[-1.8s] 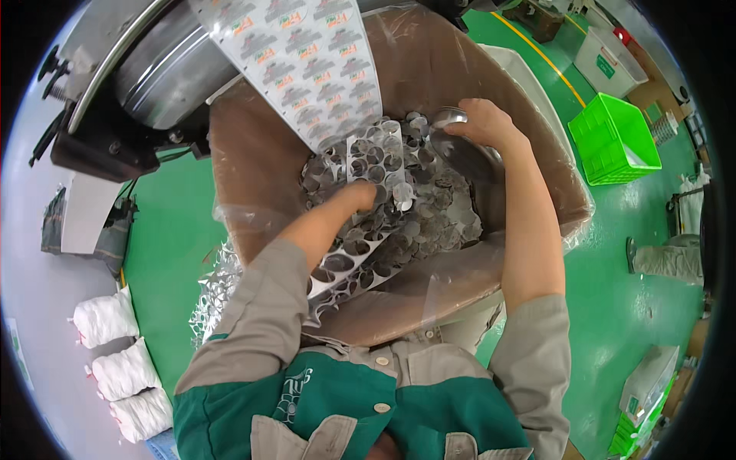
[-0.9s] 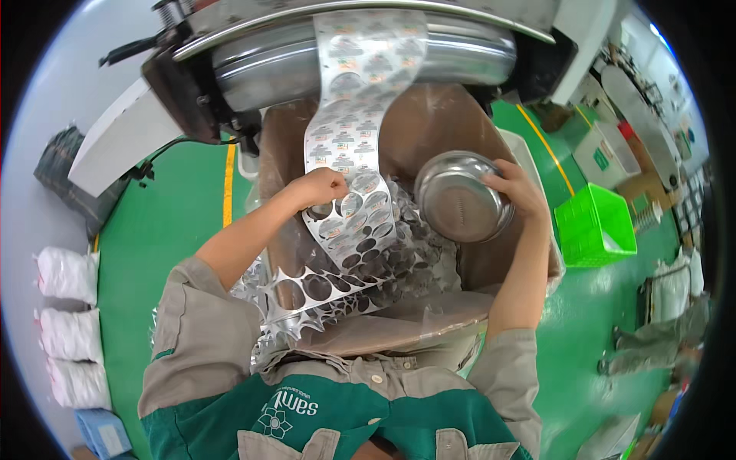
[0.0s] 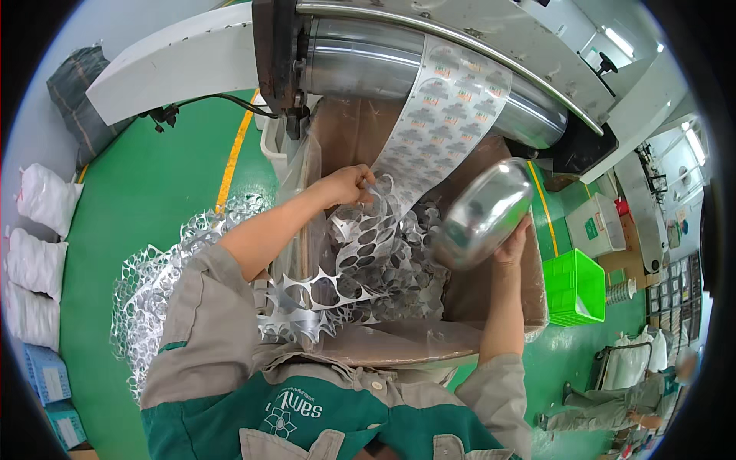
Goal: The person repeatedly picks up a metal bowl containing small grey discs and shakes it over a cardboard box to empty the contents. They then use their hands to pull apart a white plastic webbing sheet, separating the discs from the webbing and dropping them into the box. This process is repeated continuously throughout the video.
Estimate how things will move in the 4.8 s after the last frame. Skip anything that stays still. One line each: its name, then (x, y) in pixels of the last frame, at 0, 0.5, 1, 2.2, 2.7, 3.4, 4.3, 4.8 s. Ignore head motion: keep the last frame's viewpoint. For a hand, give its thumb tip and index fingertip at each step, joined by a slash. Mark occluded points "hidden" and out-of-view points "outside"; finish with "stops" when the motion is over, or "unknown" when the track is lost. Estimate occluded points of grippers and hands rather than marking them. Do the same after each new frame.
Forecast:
stainless steel bowl: (483, 214) (452, 256) (457, 247) (441, 294) (423, 284) (437, 292) (431, 236) (466, 268)
silvery white punched webbing sheet: (366, 232) (369, 245) (357, 271) (372, 225) (354, 241) (365, 249) (378, 270) (393, 227)
left hand: (373, 196)/(373, 180) (369, 208)/(371, 198) (354, 249)/(364, 246) (353, 158)/(355, 152) (331, 179)/(340, 168) (306, 200)/(338, 194) (307, 214)/(269, 227) (337, 53)/(326, 57)
right hand: (520, 222)/(494, 203) (466, 239)/(468, 231) (450, 237)/(467, 229) (433, 287)/(436, 278) (412, 267)/(426, 250) (433, 259)/(442, 256) (452, 223)/(447, 214) (438, 270)/(443, 258)

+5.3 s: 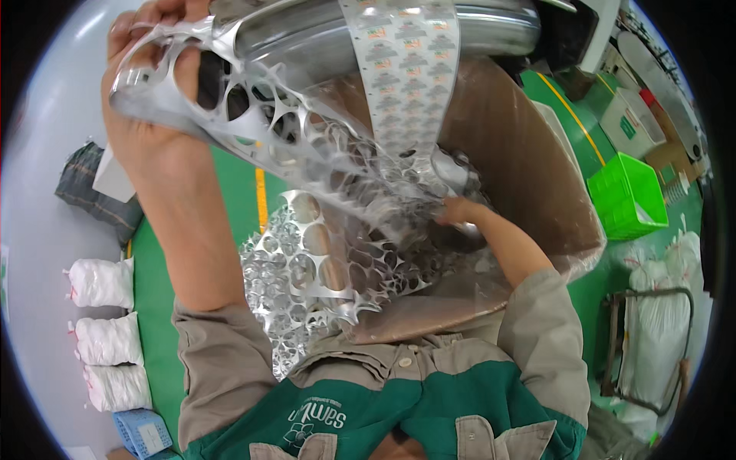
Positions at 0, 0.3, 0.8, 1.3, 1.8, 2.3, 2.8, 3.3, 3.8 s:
stainless steel bowl: (457, 232) (468, 167) (474, 196) (462, 241) (468, 210) (387, 124) (428, 181) (481, 240) (483, 232)
silvery white punched webbing sheet: (305, 161) (322, 232) (342, 210) (317, 179) (318, 226) (345, 241) (326, 248) (318, 254) (348, 249)
left hand: (158, 37)/(164, 36) (301, 159)/(264, 166) (317, 110)/(311, 105) (135, 108)/(133, 89) (191, 210)/(189, 199) (291, 246)/(319, 220) (270, 241)/(270, 220) (240, 274)/(239, 260) (297, 273)/(295, 263)
right hand: (439, 222)/(440, 211) (482, 143)/(477, 140) (461, 188)/(470, 170) (452, 225)/(457, 207) (460, 205)/(464, 189) (457, 119)/(424, 120) (468, 153)/(453, 151) (469, 237)/(468, 225) (475, 206)/(484, 209)

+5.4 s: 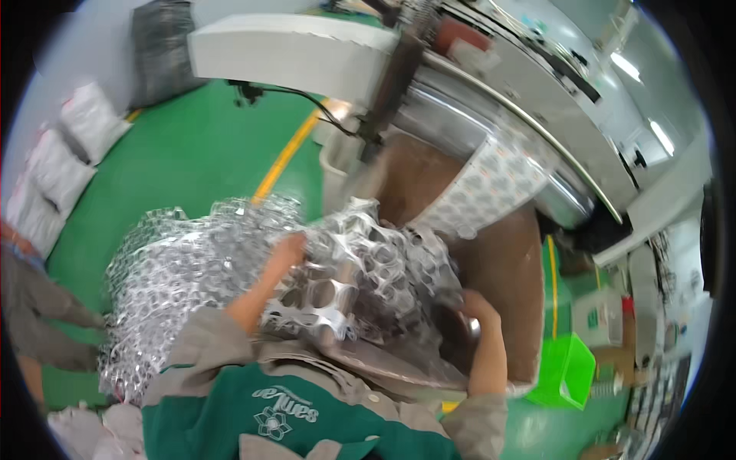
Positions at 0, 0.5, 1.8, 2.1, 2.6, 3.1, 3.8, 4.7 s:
stainless steel bowl: (454, 328) (418, 324) (447, 288) (468, 258) (437, 330) (430, 311) (420, 327) (448, 323)
silvery white punched webbing sheet: (333, 264) (326, 272) (351, 285) (366, 274) (352, 270) (363, 265) (373, 261) (362, 258)
left hand: (301, 246)/(301, 244) (287, 257)/(290, 260) (370, 278)/(396, 245) (371, 254)/(392, 266) (301, 244)/(320, 249) (334, 268)/(350, 269) (325, 221)/(333, 212) (310, 169)/(321, 161)
right hand: (447, 307)/(457, 296) (426, 303)/(433, 296) (452, 288)/(462, 283) (504, 264)/(500, 257) (429, 326)/(434, 311) (439, 299)/(443, 295) (413, 309)/(424, 296) (443, 309)/(451, 297)

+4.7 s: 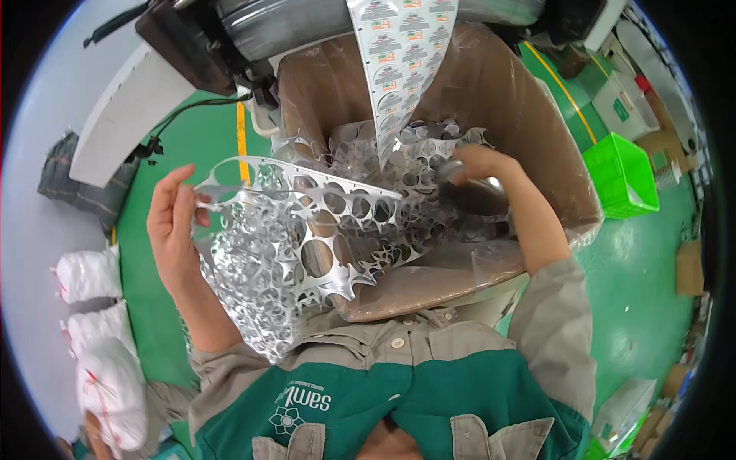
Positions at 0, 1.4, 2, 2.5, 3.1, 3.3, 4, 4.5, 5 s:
stainless steel bowl: (473, 191) (389, 157) (408, 127) (461, 205) (459, 184) (469, 188) (488, 192) (451, 216) (420, 128)
silvery white punched webbing sheet: (305, 213) (314, 203) (320, 219) (308, 225) (351, 208) (355, 225) (316, 201) (289, 242) (283, 209)
left hand: (185, 192)/(189, 175) (263, 187)/(288, 180) (245, 201)/(256, 199) (192, 220)/(187, 182) (353, 208)/(348, 206) (355, 198)/(358, 189) (216, 151)/(229, 145) (107, 189)/(117, 167) (58, 181)/(64, 147)
right hand: (457, 180)/(458, 162) (445, 134)/(433, 135) (465, 104)/(436, 109) (450, 203)/(451, 183) (466, 163)/(476, 162) (455, 180)/(461, 167) (470, 179)/(472, 160) (437, 170)/(450, 167) (474, 115)/(442, 119)

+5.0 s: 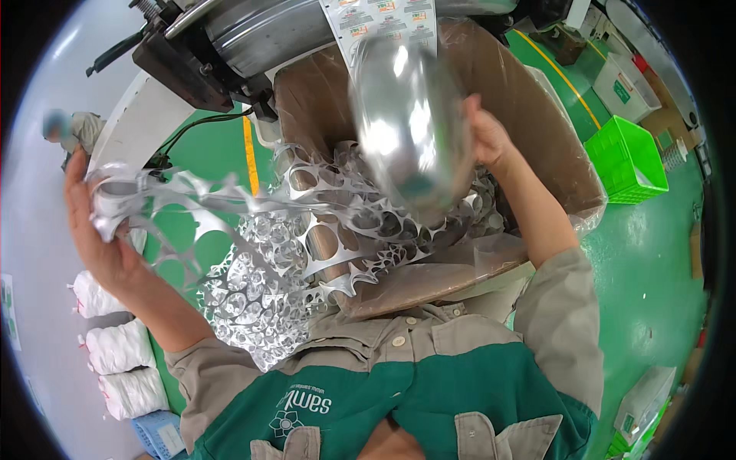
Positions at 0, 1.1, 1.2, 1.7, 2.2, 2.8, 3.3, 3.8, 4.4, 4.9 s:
stainless steel bowl: (411, 127) (467, 204) (474, 185) (444, 207) (387, 114) (400, 134) (487, 184) (439, 126) (473, 196) (474, 200)
silvery white punched webbing sheet: (282, 213) (352, 219) (353, 232) (323, 220) (338, 221) (327, 227) (274, 237) (327, 208) (326, 209) (325, 200)
left hand: (75, 193)/(78, 164) (349, 239)/(350, 208) (345, 231)/(351, 209) (255, 201)/(272, 191) (261, 218)/(286, 201) (221, 229)/(238, 230) (135, 279)/(134, 266) (310, 174)/(318, 152) (291, 214)/(288, 193) (303, 216)/(296, 197)
right hand: (461, 108)/(432, 116) (452, 185)/(461, 169) (454, 185)/(458, 171) (434, 175)/(436, 166) (446, 90)/(420, 97) (445, 105)/(432, 101) (460, 186)/(462, 176) (459, 109)/(457, 101) (466, 180)/(463, 167) (457, 182)/(461, 174)

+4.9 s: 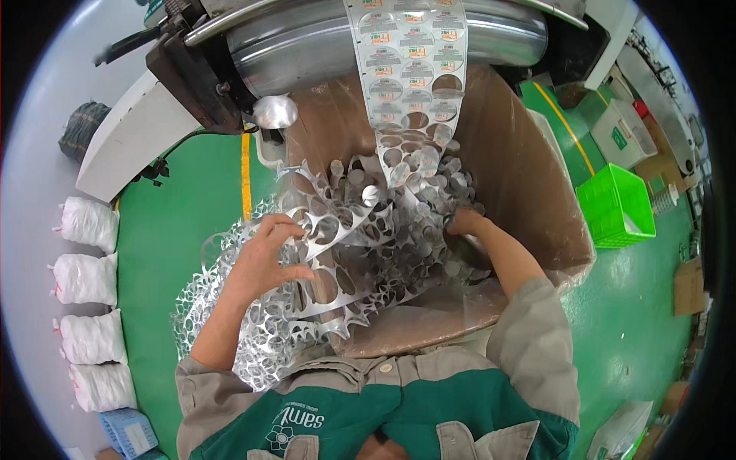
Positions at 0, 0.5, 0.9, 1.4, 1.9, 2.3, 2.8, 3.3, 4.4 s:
stainless steel bowl: (467, 244) (441, 144) (438, 224) (427, 246) (424, 197) (474, 226) (423, 172) (453, 215) (439, 127)
silvery white punched webbing sheet: (328, 242) (315, 260) (313, 259) (324, 266) (311, 268) (267, 258) (338, 266) (337, 272) (319, 257)
left hand: (304, 255)/(299, 235) (305, 242)/(306, 254) (236, 241)/(254, 244) (269, 270)/(272, 270) (163, 264)/(180, 240) (92, 267)/(82, 253) (320, 253)/(347, 238) (265, 269)/(293, 267) (230, 269)/(251, 264)
right hand: (453, 225)/(458, 216) (493, 148)/(463, 138) (421, 216)/(425, 188) (423, 219)/(434, 201) (461, 166)/(437, 166) (452, 230)/(452, 219) (443, 162)/(441, 148) (439, 218)/(449, 200) (474, 144)/(454, 147)

